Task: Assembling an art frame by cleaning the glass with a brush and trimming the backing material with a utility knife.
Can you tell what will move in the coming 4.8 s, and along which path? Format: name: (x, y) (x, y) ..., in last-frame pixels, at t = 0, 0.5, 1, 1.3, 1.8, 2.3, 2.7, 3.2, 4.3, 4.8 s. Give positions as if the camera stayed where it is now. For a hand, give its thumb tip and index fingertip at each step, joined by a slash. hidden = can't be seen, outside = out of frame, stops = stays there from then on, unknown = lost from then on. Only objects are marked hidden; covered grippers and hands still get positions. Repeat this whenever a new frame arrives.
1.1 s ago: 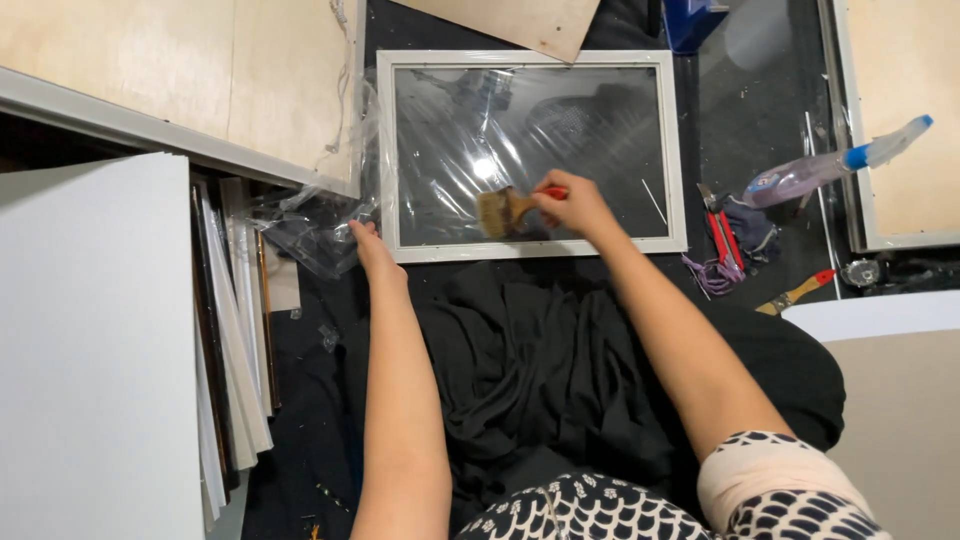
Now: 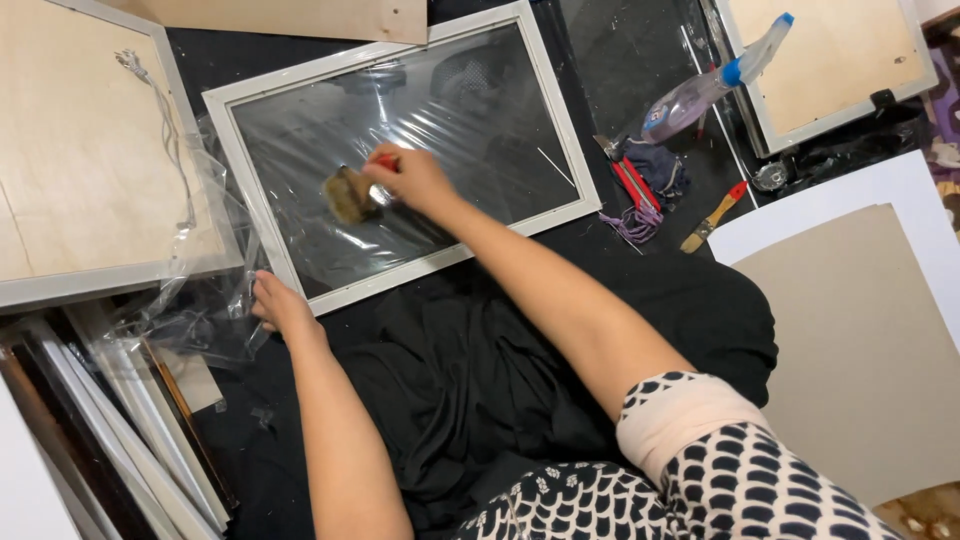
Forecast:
wide wooden brush with red-tipped handle: (363, 185) (530, 93) (241, 161) (259, 119) (506, 63) (548, 13) (540, 52) (606, 181) (552, 63) (226, 143)
left hand: (255, 273)/(263, 275) (261, 272)/(269, 271) (265, 271)/(272, 274) (263, 271)/(267, 275) (268, 273)/(271, 278) (266, 271)/(269, 277) (260, 269)/(265, 274) (256, 270)/(263, 272) (250, 266)/(270, 264) (263, 260)/(278, 261)
right hand: (365, 171)/(371, 163) (524, 94)/(532, 88) (244, 144)/(255, 148) (284, 94)/(285, 98) (538, 36)/(544, 49) outside/(552, 3) (542, 41)/(548, 42) (596, 149)/(608, 153) (531, 59)/(539, 60) (241, 122)/(247, 119)

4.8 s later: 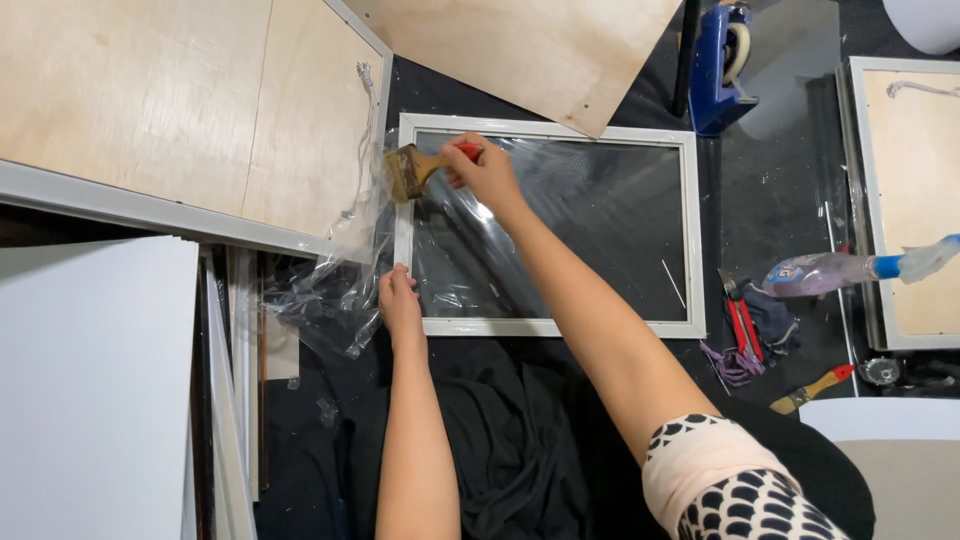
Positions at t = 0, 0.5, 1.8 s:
wide wooden brush with red-tipped handle: (427, 164) (727, 198) (803, 351)
left hand: (400, 266)/(407, 270) (406, 263)/(408, 269) (560, 464)/(560, 436)
right hand: (448, 152)/(451, 151) (734, 197)/(739, 194) (634, 448)/(640, 410)

